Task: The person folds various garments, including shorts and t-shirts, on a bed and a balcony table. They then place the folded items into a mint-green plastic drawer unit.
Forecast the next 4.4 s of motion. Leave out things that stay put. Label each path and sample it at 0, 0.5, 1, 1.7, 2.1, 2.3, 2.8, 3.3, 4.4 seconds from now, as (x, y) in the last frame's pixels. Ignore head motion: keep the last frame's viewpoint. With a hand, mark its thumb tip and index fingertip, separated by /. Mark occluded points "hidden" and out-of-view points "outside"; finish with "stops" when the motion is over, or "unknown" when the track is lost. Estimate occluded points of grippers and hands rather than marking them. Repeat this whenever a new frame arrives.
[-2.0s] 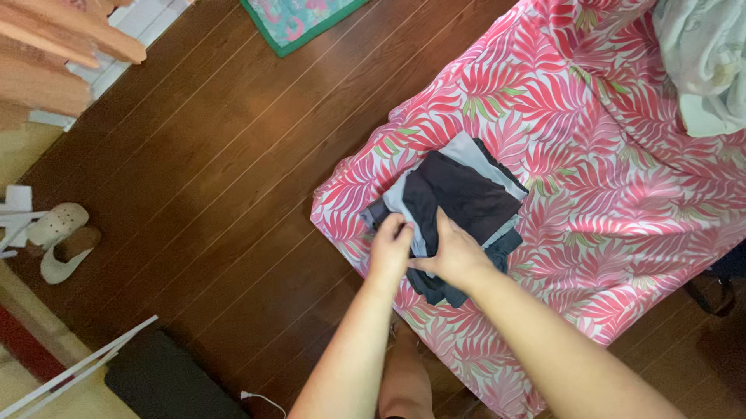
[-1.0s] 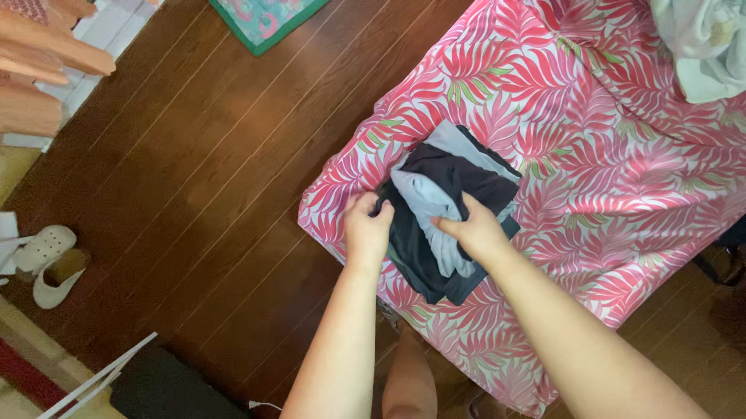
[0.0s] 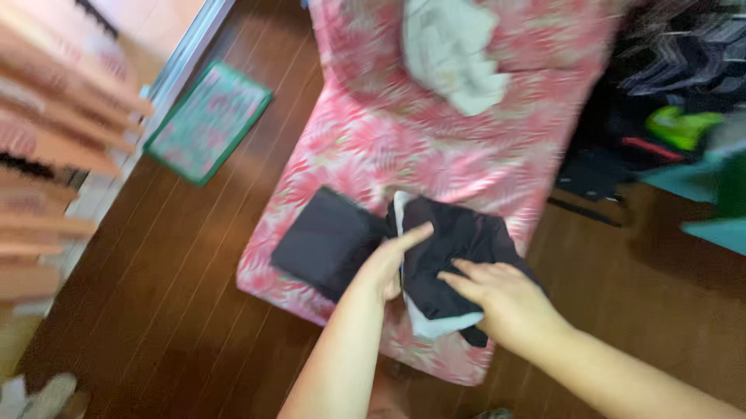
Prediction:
folded black and light gray garments: (455, 262) outside outside outside outside outside outside outside outside
left hand: (427, 229)/(438, 232) outside outside outside outside outside outside outside outside
right hand: (483, 314)/(439, 271) outside outside outside outside outside outside outside outside

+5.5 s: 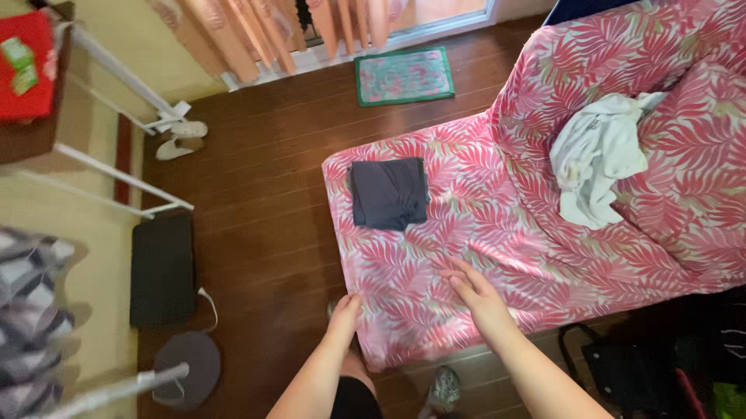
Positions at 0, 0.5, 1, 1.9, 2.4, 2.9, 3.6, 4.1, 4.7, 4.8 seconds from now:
folded slate gray shorts: (388, 193) (388, 193) (396, 200) (415, 218) (459, 265) outside outside outside outside outside
left hand: (360, 296)/(363, 296) (361, 207)/(342, 203) (373, 210)/(369, 221) (372, 257)/(377, 266) (409, 216)/(412, 221) outside outside outside outside outside
right hand: (454, 281)/(450, 260) (391, 216)/(397, 208) (395, 215)/(400, 235) (418, 244)/(421, 245) (465, 292)/(469, 289) outside outside outside outside outside

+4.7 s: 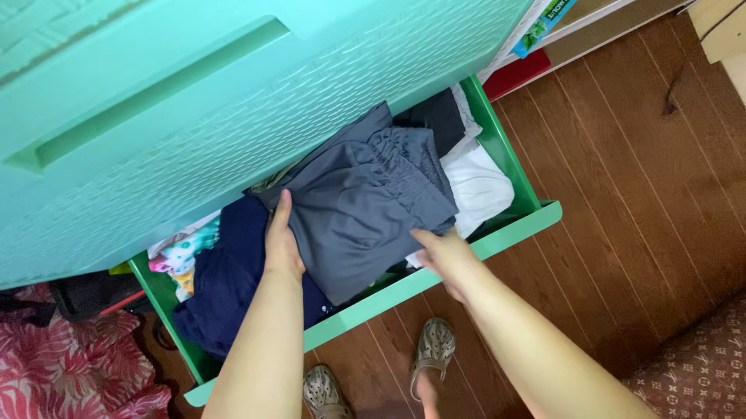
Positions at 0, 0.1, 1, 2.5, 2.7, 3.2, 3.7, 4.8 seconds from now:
folded slate gray shorts: (361, 207) (362, 208) (339, 191) (346, 187) (346, 187) hidden hidden hidden
left hand: (287, 195)/(295, 189) (284, 195)/(296, 187) (257, 150)/(287, 144) (301, 240)/(260, 215) (301, 365)/(257, 336) outside outside outside
right hand: (413, 230)/(424, 220) (433, 223)/(482, 182) (327, 155)/(329, 123) (420, 254)/(426, 227) (390, 334)/(387, 288) outside outside outside

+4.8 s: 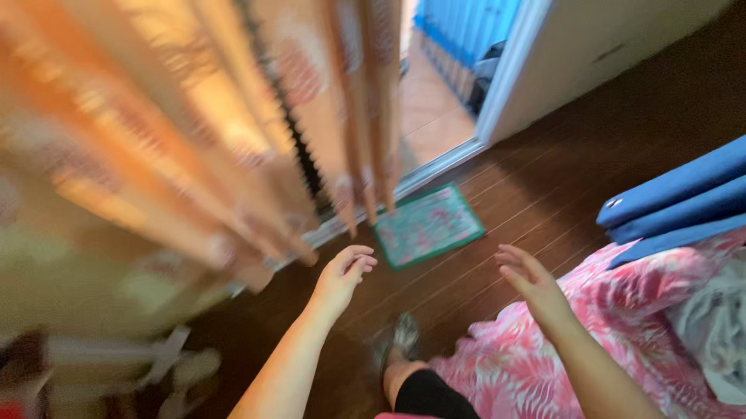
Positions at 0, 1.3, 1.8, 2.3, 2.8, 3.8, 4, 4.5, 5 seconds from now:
left hand: (365, 262)/(372, 255) outside outside outside outside outside outside outside outside
right hand: (508, 271)/(505, 249) outside outside outside outside outside outside stops

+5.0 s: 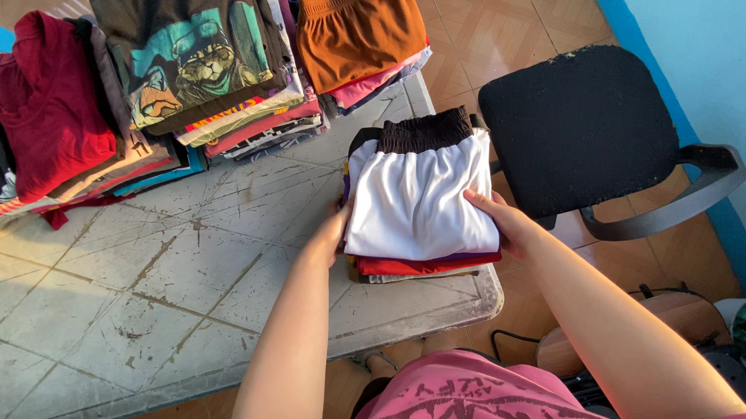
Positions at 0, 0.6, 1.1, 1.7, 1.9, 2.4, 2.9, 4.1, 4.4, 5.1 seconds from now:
stack of white, purple and red shorts: (420, 194) (420, 196) (417, 199) (283, 253) (110, 374) outside outside outside outside outside
stack of folded shorts with blue pair on top: (408, 277) (418, 278) (421, 281) (286, 373) (226, 414) outside outside outside outside outside
left hand: (354, 195)/(346, 205) (358, 201)/(369, 211) (378, 210)/(376, 225) (250, 299)/(263, 277) outside/(129, 375) outside outside outside outside outside
right hand: (471, 192)/(472, 192) (465, 195)/(473, 188) (465, 193)/(461, 195) (319, 214)/(319, 208) (146, 308)/(166, 295) outside outside outside outside outside

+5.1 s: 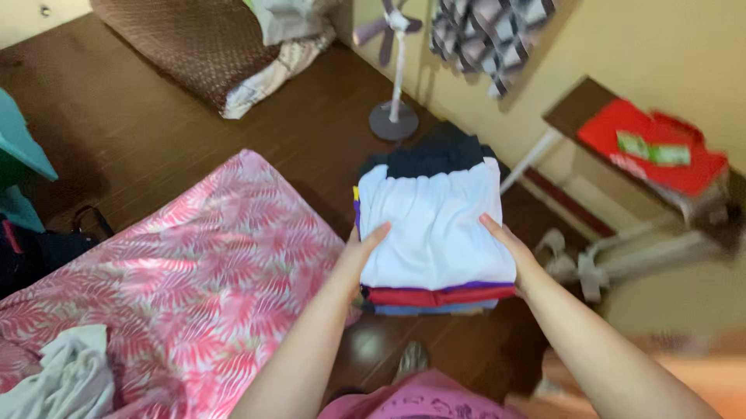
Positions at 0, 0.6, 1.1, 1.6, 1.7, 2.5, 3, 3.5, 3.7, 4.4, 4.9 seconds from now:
stack of white, purple and red shorts: (434, 221) (376, 85) (278, 79) (221, 152) (221, 164) (249, 203) (244, 205) (238, 202) (211, 191) outside outside
stack of folded shorts with blue pair on top: (431, 308) (400, 138) (333, 93) hidden hidden hidden hidden (232, 172) (232, 172) (232, 172) hidden
left hand: (385, 224)/(372, 212) (347, 91)/(337, 100) (275, 94)/(260, 119) (235, 163)/(231, 186) (235, 175)/(233, 198) (289, 211)/(308, 215) (268, 197)/(278, 195) (249, 194)/(256, 202) (219, 190)/(224, 203) outside outside
right hand: (488, 216)/(475, 216) (408, 65)/(405, 80) (288, 50)/(288, 66) (207, 124)/(210, 137) (206, 137)/(211, 149) (233, 177)/(235, 181) (235, 179)/(240, 176) (223, 173)/(228, 176) (199, 150)/(206, 158) outside/(41, 14) outside

